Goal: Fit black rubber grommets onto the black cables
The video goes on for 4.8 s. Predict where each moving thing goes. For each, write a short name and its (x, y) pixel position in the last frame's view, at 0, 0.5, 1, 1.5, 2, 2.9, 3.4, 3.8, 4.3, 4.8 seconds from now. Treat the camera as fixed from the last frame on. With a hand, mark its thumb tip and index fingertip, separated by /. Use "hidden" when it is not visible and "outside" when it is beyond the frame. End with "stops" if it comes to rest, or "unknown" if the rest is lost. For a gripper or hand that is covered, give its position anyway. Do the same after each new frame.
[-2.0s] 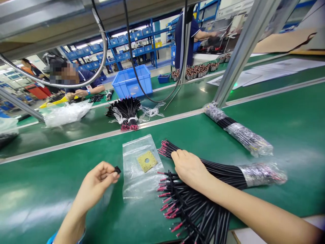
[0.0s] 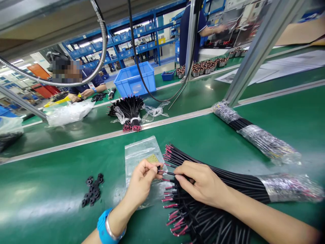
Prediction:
black rubber grommet: (159, 169) (168, 181) (178, 185) (174, 182) (174, 182) (174, 182) hidden hidden hidden hidden
black rubber grommet: hidden hidden hidden hidden hidden (143, 168) (153, 161) (160, 165) (166, 167) (177, 177)
left hand: (158, 166)/(154, 172) (175, 189)/(168, 179) (185, 193)/(179, 185) (176, 213)/(181, 207) (113, 172)/(114, 163) (143, 166)/(144, 164) (152, 165)/(151, 163) (160, 169)/(161, 170) (167, 166)/(160, 171) (181, 182)/(174, 175)
right hand: (180, 175)/(175, 176) (184, 182)/(182, 185) (183, 184)/(187, 193) (182, 175)/(182, 179) (185, 171)/(187, 174) (181, 172)/(193, 184) (185, 168)/(189, 177) (186, 173)/(185, 175) (185, 172)/(186, 176) (187, 178)/(189, 182)

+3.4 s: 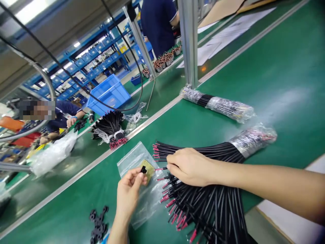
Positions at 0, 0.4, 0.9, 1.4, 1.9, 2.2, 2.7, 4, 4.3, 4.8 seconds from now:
black rubber grommet: (144, 169) (152, 170) (154, 171) (167, 175) (173, 176) (172, 179) (173, 183) hidden hidden hidden
left hand: (143, 173)/(143, 171) (153, 173)/(154, 174) (154, 170)/(151, 176) (171, 179)/(164, 175) (181, 177)/(174, 178) (174, 183)/(170, 170) (171, 185)/(170, 178) (103, 233)/(103, 216) (107, 223)/(109, 209) (104, 222)/(109, 208)
right hand: (170, 164)/(177, 170) (173, 168)/(173, 170) (172, 167)/(174, 171) (175, 172)/(178, 175) (175, 173)/(180, 180) (177, 177)/(180, 179) (175, 179)/(178, 180) (164, 173)/(163, 172) (164, 174)/(165, 174) unknown

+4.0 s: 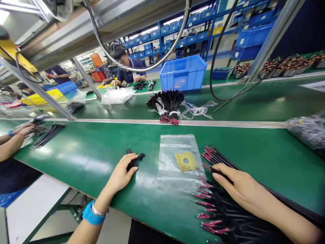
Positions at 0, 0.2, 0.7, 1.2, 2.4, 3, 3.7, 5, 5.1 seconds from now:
black rubber grommet: hidden hidden hidden hidden (210, 163) (221, 172) (224, 180) hidden hidden
black cable with red wire tips: (259, 197) (265, 201) (262, 198) (260, 196) (282, 202) (281, 201) (278, 203) hidden hidden
left hand: (135, 165)/(139, 156) (140, 162)/(144, 155) (137, 159)/(143, 155) (148, 154)/(147, 156) (212, 165)/(203, 165) (229, 181)/(214, 164) (232, 193)/(221, 179) (145, 156)/(148, 154) (146, 155)/(148, 154)

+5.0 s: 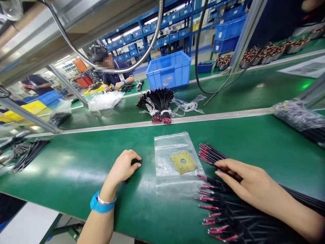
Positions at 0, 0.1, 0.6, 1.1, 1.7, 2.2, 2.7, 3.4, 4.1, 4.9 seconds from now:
black rubber grommet: hidden hidden (193, 157) (200, 161) (202, 165) (210, 170) (216, 177) (222, 180) (222, 179) (218, 176)
black cable with red wire tips: (264, 193) (269, 195) (283, 202) (278, 198) (278, 196) (279, 200) (282, 204) (280, 204) (284, 204) (281, 201)
left hand: (139, 164)/(142, 161) (141, 163)/(142, 161) (189, 159)/(197, 157) (196, 159)/(189, 149) (195, 169)/(196, 163) (212, 177)/(198, 162) (216, 181)/(207, 171) (224, 187)/(218, 184) (214, 179)/(215, 174) (212, 199)/(224, 189)
right hand: (219, 172)/(214, 168) (219, 172)/(215, 169) (227, 173)/(223, 173) (228, 176)/(228, 179) (233, 174)/(229, 177) (234, 183)/(226, 181) (236, 182)/(232, 185) (234, 181)/(231, 190) (232, 179)/(232, 188) (231, 172)/(228, 174)

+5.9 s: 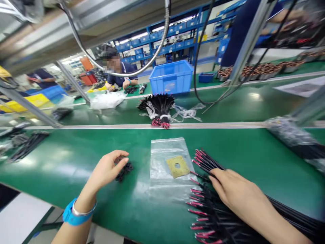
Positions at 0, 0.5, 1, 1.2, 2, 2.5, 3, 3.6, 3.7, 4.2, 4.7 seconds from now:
black rubber grommet: hidden hidden (172, 159) (185, 161) (189, 165) (196, 173) (207, 179) (206, 186) (207, 186) (206, 182) (207, 179)
black cable with red wire tips: (246, 200) (239, 195) (264, 207) (268, 209) (264, 203) (266, 207) (271, 207) (266, 212) (268, 212) (269, 208) hidden
left hand: (126, 159)/(128, 156) (130, 169)/(132, 168) (174, 163)/(174, 158) (184, 163)/(190, 163) (191, 162)/(181, 158) (199, 175)/(189, 168) (211, 187)/(209, 179) (218, 196)/(211, 190) (220, 195)/(214, 191) (201, 181)/(202, 169) (144, 169)/(146, 161)
right hand: (214, 176)/(211, 175) (216, 179)/(210, 176) (215, 173)/(209, 170) (214, 174)/(211, 175) (217, 176)/(211, 178) (220, 183)/(213, 182) (224, 183)/(223, 189) (225, 190)/(222, 196) (222, 189)/(223, 198) (218, 183)/(218, 191) (216, 178)/(210, 176)

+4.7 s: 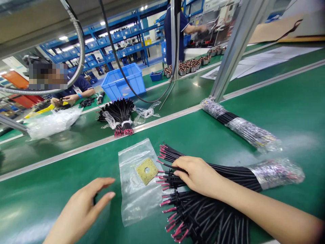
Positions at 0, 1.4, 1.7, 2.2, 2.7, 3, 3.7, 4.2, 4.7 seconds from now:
black rubber grommet: hidden hidden (107, 171) (137, 168) (153, 170) (153, 169) (154, 166) (167, 174) (173, 179)
black cable with red wire tips: hidden (200, 173) (200, 174) (212, 178) (211, 177) (209, 179) (207, 177) (208, 180) (209, 182)
left hand: (110, 197)/(112, 185) (112, 174)/(112, 175) (107, 168)/(111, 166) (134, 163)/(136, 164) (149, 172)/(152, 171) (151, 172)/(154, 175) (153, 167)/(149, 173) (169, 180)/(164, 173) (180, 185)/(175, 179)
right hand: (177, 170)/(173, 170) (175, 171)/(172, 170) (175, 170)/(172, 170) (174, 166)/(174, 170) (176, 165)/(172, 162) (177, 169)/(172, 168) (177, 168)/(172, 171) (178, 177)/(175, 180) (178, 177)/(180, 187)

